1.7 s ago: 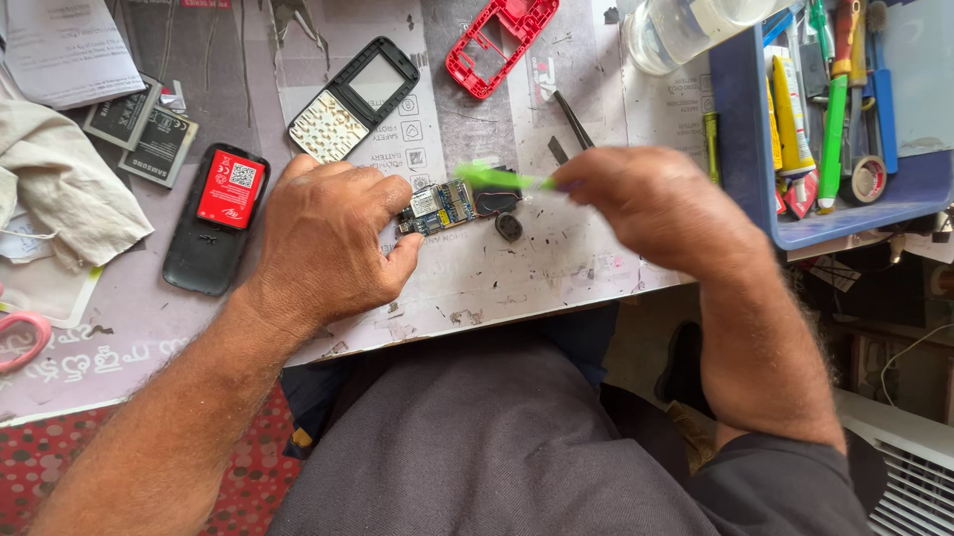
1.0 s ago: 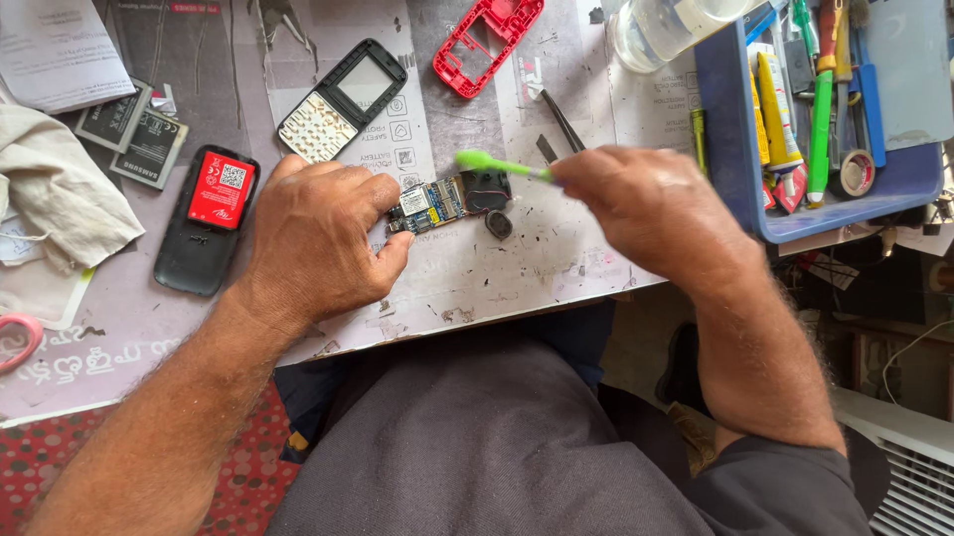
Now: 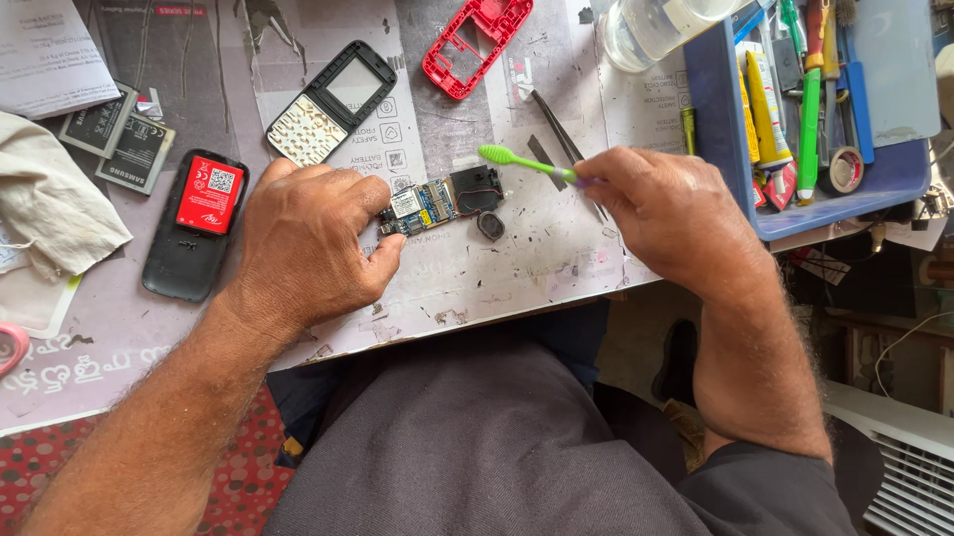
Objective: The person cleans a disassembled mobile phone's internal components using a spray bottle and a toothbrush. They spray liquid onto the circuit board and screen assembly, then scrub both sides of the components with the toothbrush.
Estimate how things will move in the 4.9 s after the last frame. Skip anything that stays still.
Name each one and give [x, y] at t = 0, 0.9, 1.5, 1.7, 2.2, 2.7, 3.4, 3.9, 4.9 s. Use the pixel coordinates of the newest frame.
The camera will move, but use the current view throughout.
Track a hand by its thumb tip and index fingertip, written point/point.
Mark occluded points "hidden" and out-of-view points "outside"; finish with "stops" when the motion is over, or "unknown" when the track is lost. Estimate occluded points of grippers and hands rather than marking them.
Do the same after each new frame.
green and purple toothbrush: [571, 176] [602, 160] [593, 152] [608, 155] stops
phone circuit board with screen: [438, 201] [433, 203] [428, 202] [429, 205] [432, 211] [435, 218] [437, 221] [442, 222] [431, 227]
left hand: [398, 240]/[375, 219] [414, 243]/[382, 175] [404, 231]/[384, 198] [409, 235]/[387, 205] [403, 238]/[384, 210] [401, 239]/[389, 217] [402, 233]/[410, 224] [396, 237]/[409, 224] [400, 258]/[401, 241]
right hand: [578, 195]/[580, 182] [618, 179]/[629, 171] [591, 186]/[607, 160] [517, 243]/[517, 183] [481, 245]/[470, 179] [478, 249]/[481, 195] [473, 242]/[476, 212] [473, 241]/[474, 214] [481, 211]/[469, 203]

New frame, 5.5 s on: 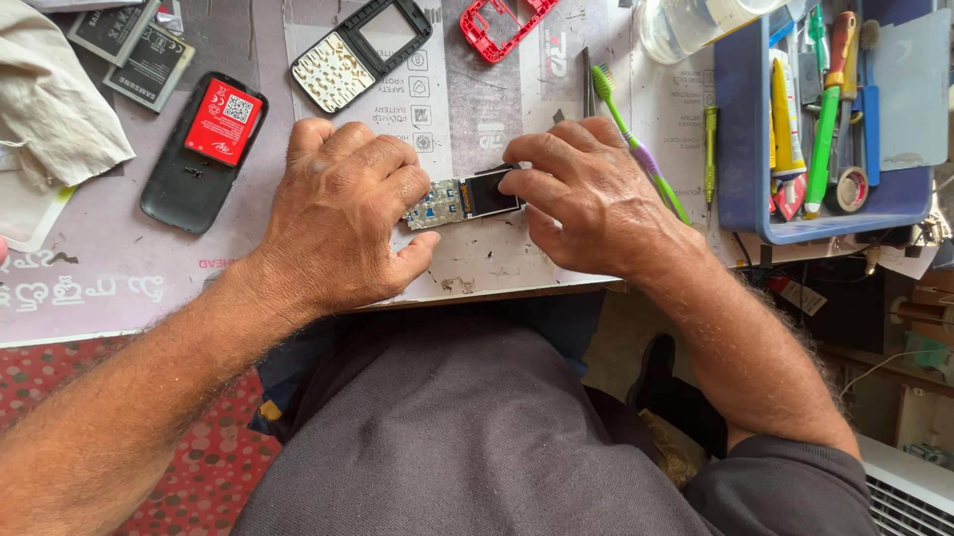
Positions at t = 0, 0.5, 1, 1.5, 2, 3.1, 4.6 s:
green and purple toothbrush: [635, 146] [635, 146] [640, 161] [618, 197] [542, 257] [504, 280] [499, 242]
left hand: [430, 240]/[416, 196] [421, 227]/[418, 175] [424, 236]/[416, 188] [437, 235]/[427, 180] [440, 240]/[425, 180] [435, 236]/[414, 201] [436, 237]/[409, 194]
right hand: [533, 209]/[508, 189] [558, 190]/[566, 178] [646, 164]/[659, 146] [637, 202]/[637, 188] [556, 280]/[539, 238] [545, 289]/[518, 248] [522, 276]/[502, 232]

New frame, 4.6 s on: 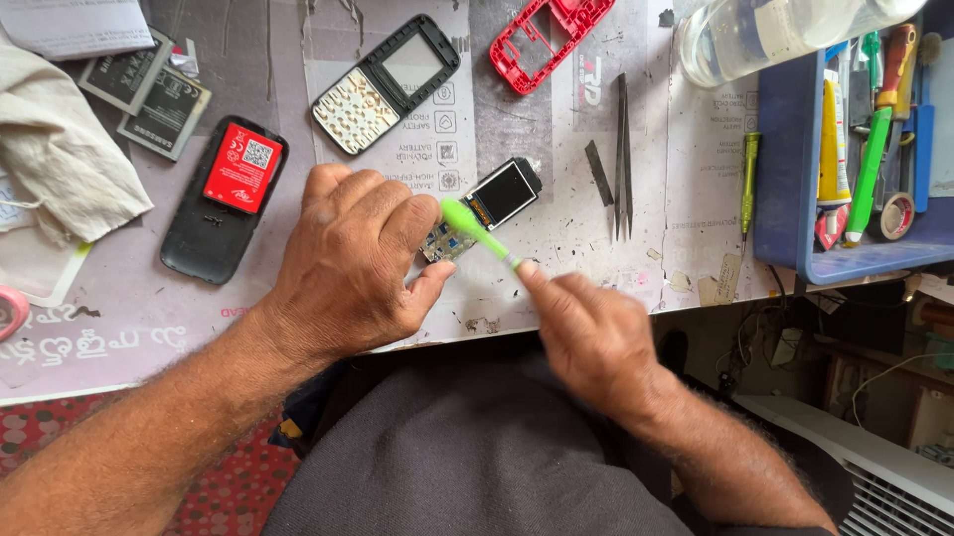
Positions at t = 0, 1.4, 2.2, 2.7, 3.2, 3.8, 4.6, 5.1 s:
green and purple toothbrush: [517, 265] [522, 290] [685, 201] [664, 192] stops
clear spray bottle: [790, 25] [790, 25] [790, 25] outside [680, 336] [544, 316] stops
left hand: [453, 268]/[428, 226] [452, 263]/[425, 231] [452, 265]/[434, 220] [449, 261]/[433, 214] [457, 267]/[440, 221] [461, 259]/[439, 214] stops
right hand: [541, 305]/[523, 264] [544, 324]/[527, 285] [670, 230]/[704, 191] outside [765, 346]/[740, 113] [502, 326]/[520, 216] [505, 329]/[518, 223] [506, 324]/[528, 227]

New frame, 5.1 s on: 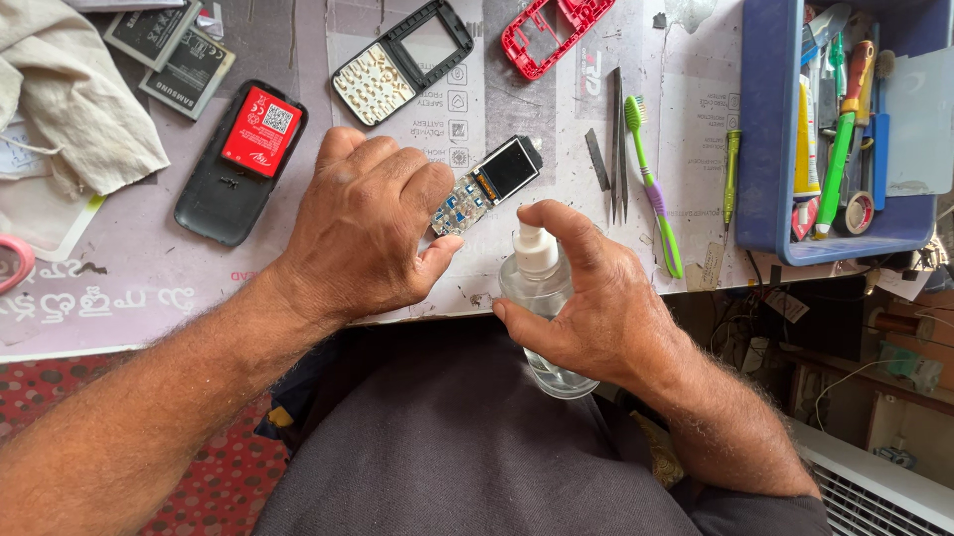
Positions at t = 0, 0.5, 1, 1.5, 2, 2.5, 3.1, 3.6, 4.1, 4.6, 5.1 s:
green and purple toothbrush: [651, 188] [651, 188] [656, 180] [546, 249] [524, 248] [532, 233] [529, 241] [526, 246] [572, 224] [531, 243] [507, 247]
clear spray bottle: [543, 301] [821, 54] [785, 53] stops
left hand: [461, 246]/[442, 194] [451, 246]/[430, 202] [459, 234]/[434, 196] [459, 238]/[438, 197] [460, 241]/[441, 194] [461, 242]/[442, 193] [460, 241]/[442, 197] [458, 243]/[438, 199] [459, 240]/[435, 202] [456, 240]/[436, 202] [464, 241]/[444, 157]
right hand: [504, 306]/[527, 209] [773, 67]/outside [657, 201]/[684, 189] [570, 285]/[556, 255] [549, 280]/[525, 241] [562, 274]/[537, 231] [559, 288]/[537, 244] [554, 287]/[533, 243] [582, 266]/[574, 229] [556, 282]/[535, 240] [535, 286]/[510, 241]

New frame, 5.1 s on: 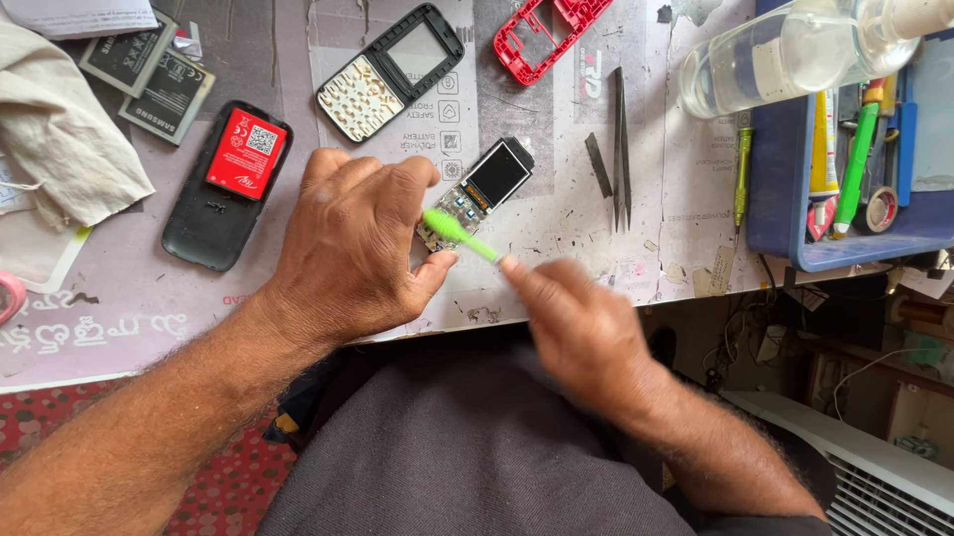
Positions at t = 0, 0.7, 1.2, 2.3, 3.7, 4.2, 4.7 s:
green and purple toothbrush: [502, 262] [504, 261] [508, 244] [502, 241] [515, 242] [494, 254] [506, 251]
left hand: [458, 256]/[434, 175] [452, 257]/[432, 137] [450, 257]/[428, 137] [448, 259]/[427, 143] stops

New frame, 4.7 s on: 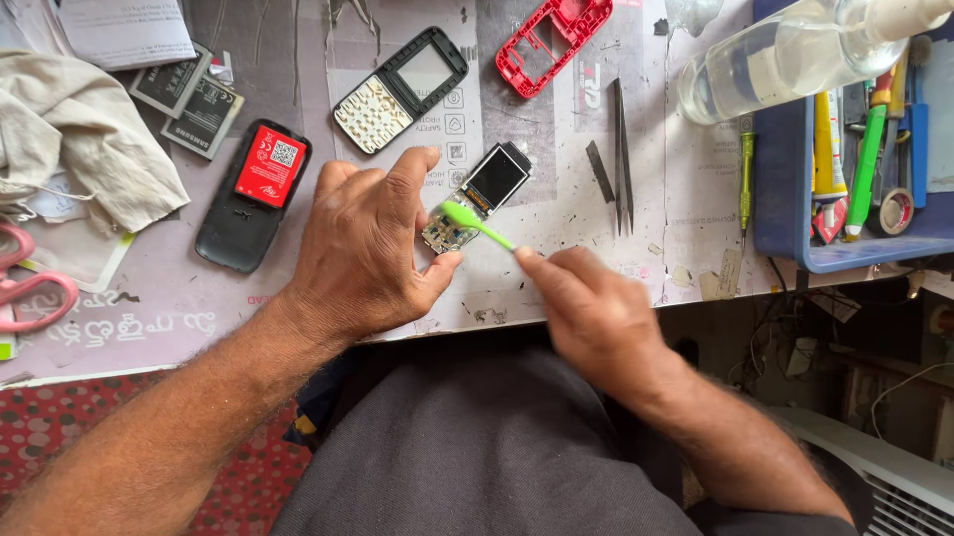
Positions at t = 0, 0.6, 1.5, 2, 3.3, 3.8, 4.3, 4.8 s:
green and purple toothbrush: [516, 252] [504, 241] [599, 241] [567, 205] [578, 176] [569, 202] [564, 190] [558, 193]
left hand: [458, 259]/[434, 153] [459, 257]/[433, 147] [457, 256]/[435, 153] [455, 255]/[437, 154] [494, 229]/[474, 183] [489, 210]/[467, 182] stops
right hand: [550, 289]/[522, 250] [537, 278]/[514, 238] [604, 271]/[594, 233] [577, 230]/[568, 191] [597, 211]/[585, 162] [592, 236]/[571, 192] [588, 226]/[564, 181] [582, 229]/[558, 181]

